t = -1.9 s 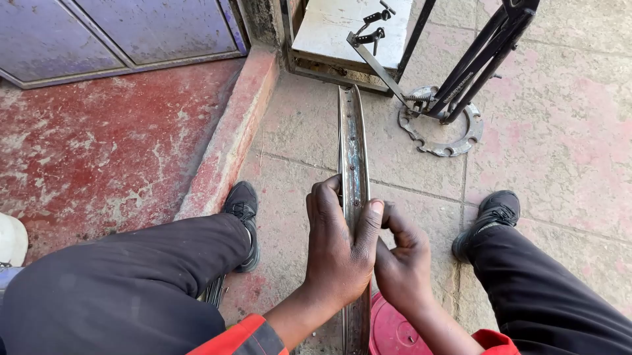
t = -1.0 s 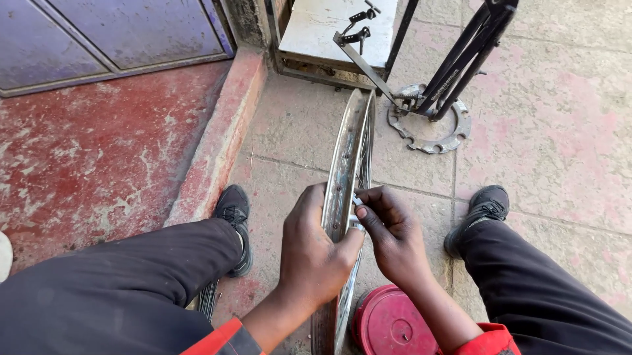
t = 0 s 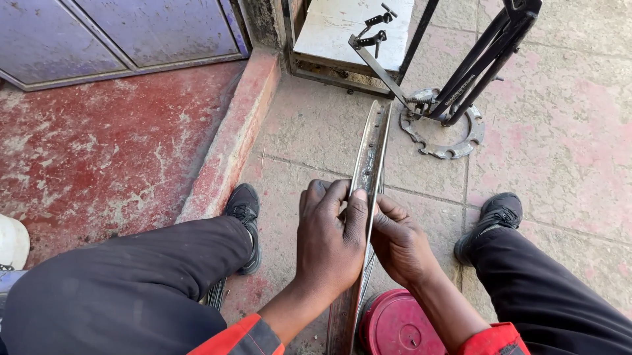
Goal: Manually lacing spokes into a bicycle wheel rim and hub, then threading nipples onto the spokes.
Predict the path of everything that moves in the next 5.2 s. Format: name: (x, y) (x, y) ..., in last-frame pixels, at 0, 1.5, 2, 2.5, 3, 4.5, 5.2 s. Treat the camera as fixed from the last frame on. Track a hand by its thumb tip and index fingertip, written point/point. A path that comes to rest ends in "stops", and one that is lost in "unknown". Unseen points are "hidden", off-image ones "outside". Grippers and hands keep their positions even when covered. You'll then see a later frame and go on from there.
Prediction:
metal spoked bicycle wheel: (359, 223) (362, 223) (371, 222) (381, 223) (382, 225) (363, 224) (364, 225)
left hand: (358, 193)/(358, 197) (360, 195)/(360, 211) (371, 197)/(369, 205) (379, 203)/(378, 203) (382, 204)/(380, 208) (365, 178)/(372, 212) (370, 188)/(379, 215)
right hand: (368, 210)/(355, 201) (368, 233)/(376, 235) (368, 222)/(383, 215) (380, 243)/(364, 201) (370, 217)/(369, 207) (410, 197)/(412, 198) (368, 224)/(372, 228)

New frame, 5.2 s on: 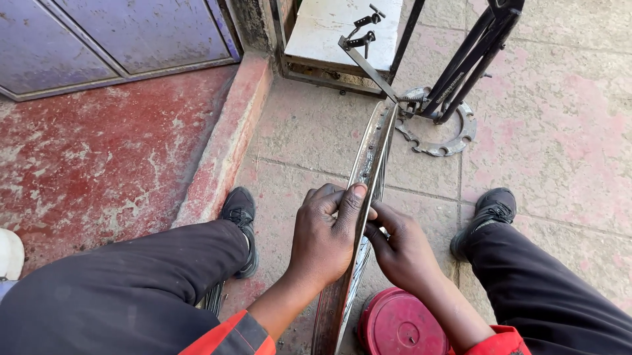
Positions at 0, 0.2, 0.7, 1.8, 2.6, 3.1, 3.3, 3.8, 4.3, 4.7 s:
metal spoked bicycle wheel: (357, 225) (360, 224) (369, 224) (367, 227) (371, 228) (386, 228) (378, 225) stops
small silver spoke wrench: (397, 190) (396, 192) (394, 196) hidden hidden hidden hidden hidden hidden (396, 208)
left hand: (360, 188)/(371, 215) (361, 193)/(360, 193) (365, 196)/(379, 207) (377, 191)/(374, 193) (378, 186)/(373, 187) (392, 194)/(386, 194) (385, 190)/(380, 190) (380, 189)/(377, 191) (380, 195)/(379, 196) (376, 191)/(374, 204)
right hand: (361, 224)/(365, 228) (367, 215)/(370, 222) (397, 199)/(392, 199) (386, 198)/(374, 193) (369, 222)/(391, 216) (375, 204)/(383, 186) (385, 214)/(373, 178) (383, 212)/(390, 210) (379, 214)/(394, 230) (388, 228)/(382, 226)

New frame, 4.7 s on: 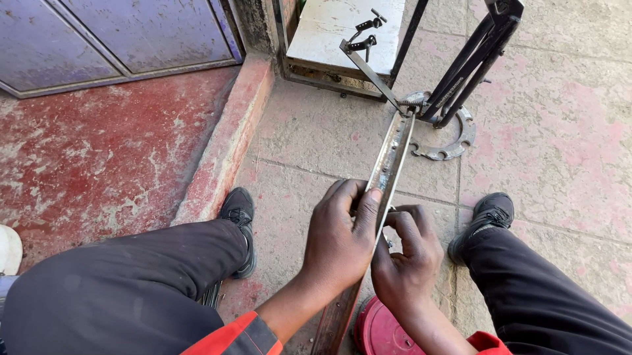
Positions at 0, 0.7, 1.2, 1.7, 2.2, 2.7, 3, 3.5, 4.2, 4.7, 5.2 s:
metal spoked bicycle wheel: (369, 225) (356, 224) (361, 226) (367, 227) (371, 227) (376, 215) (363, 215) stops
small silver spoke wrench: (392, 209) (377, 208) hidden hidden hidden hidden hidden hidden hidden hidden hidden
left hand: (372, 192)/(371, 205) (356, 182)/(362, 202) (346, 180)/(355, 205) (356, 196)/(367, 206) (374, 201)/(378, 206) (378, 205)/(373, 227) (364, 195)/(358, 199) (360, 192)/(355, 191) (367, 198)/(360, 197) (371, 199)/(361, 194) (365, 201)/(357, 195)
right hand: (384, 229)/(378, 227) (377, 212)/(373, 205) (375, 215)/(371, 196) (372, 208)/(374, 231) (378, 201)/(370, 200) (393, 203)/(389, 197) (375, 207)/(366, 203) (371, 212)/(366, 208) (378, 209)/(371, 207) (376, 212)/(379, 212) (375, 220)/(373, 216)

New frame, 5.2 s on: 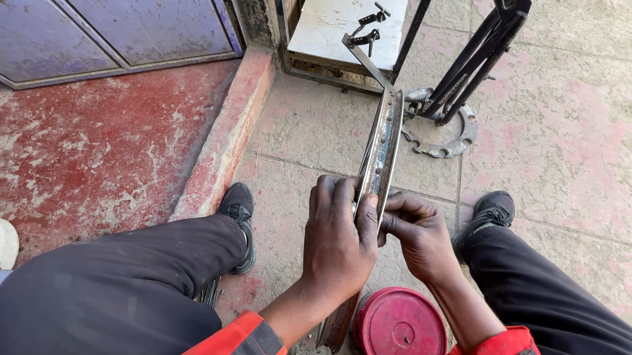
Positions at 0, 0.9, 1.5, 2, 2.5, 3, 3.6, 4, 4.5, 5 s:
left hand: (369, 198)/(361, 191) (368, 204)/(365, 197) (372, 206)/(370, 192) (357, 195)/(358, 176) (368, 202)/(367, 181) (373, 200)/(361, 183) (367, 195)/(364, 188) (371, 199)/(357, 187) (383, 202)/(373, 187) (371, 190)/(379, 196)
right hand: (378, 218)/(376, 213) (381, 226)/(374, 196) (377, 205)/(391, 225) (377, 226)/(373, 237) (369, 208)/(390, 222) (375, 219)/(387, 233) (378, 208)/(384, 197) (380, 205)/(380, 206) (393, 206)/(393, 207) (408, 205)/(415, 206)

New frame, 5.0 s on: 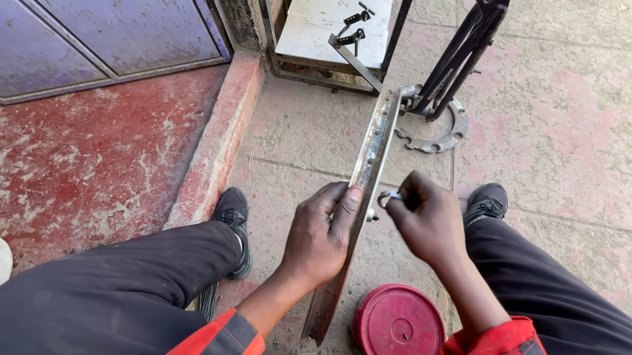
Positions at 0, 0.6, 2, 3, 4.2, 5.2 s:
metal spoked bicycle wheel: (355, 211) (349, 212) (342, 216) (350, 216) (347, 218) (358, 219)
small silver spoke wrench: (388, 197) (375, 196) hidden hidden hidden hidden
left hand: (355, 190)/(365, 196) (355, 193)/(355, 219) (344, 197)/(340, 197) (354, 194)/(347, 191) (348, 193)/(337, 188) (340, 214)/(354, 211)
right hand: (396, 203)/(403, 203) (363, 200)/(371, 198) (364, 213)/(363, 201) (356, 208)/(375, 220) (353, 233)/(355, 213) (351, 217)/(367, 218)

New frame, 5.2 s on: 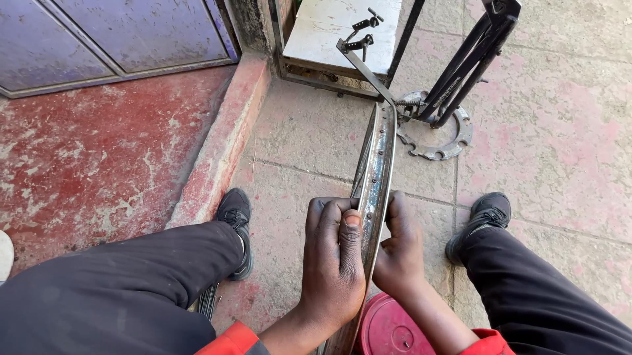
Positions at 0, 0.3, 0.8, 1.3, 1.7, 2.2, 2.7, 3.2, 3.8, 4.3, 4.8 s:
metal spoked bicycle wheel: (366, 223) (367, 224) (360, 224) (357, 223) (361, 226) (342, 224) (351, 226) (351, 223) (355, 222) (344, 223) (351, 224)
left hand: (349, 217)/(362, 214) (358, 214)/(360, 211) (358, 209)/(353, 203) (364, 206)/(359, 234) (367, 214)/(352, 237) (347, 206)/(341, 217) (354, 213)/(347, 209) (351, 211)/(339, 203) (356, 208)/(346, 198) (347, 200)/(346, 196) (354, 209)/(350, 209)
right hand: (358, 220)/(374, 222) (376, 219)/(385, 232) (359, 233)/(381, 252) (372, 209)/(364, 206) (356, 214)/(368, 213) (351, 220)/(338, 228) (364, 211)/(340, 205) (345, 228)/(339, 205) (371, 223)/(381, 251) (347, 226)/(361, 228) (356, 232)/(381, 217)

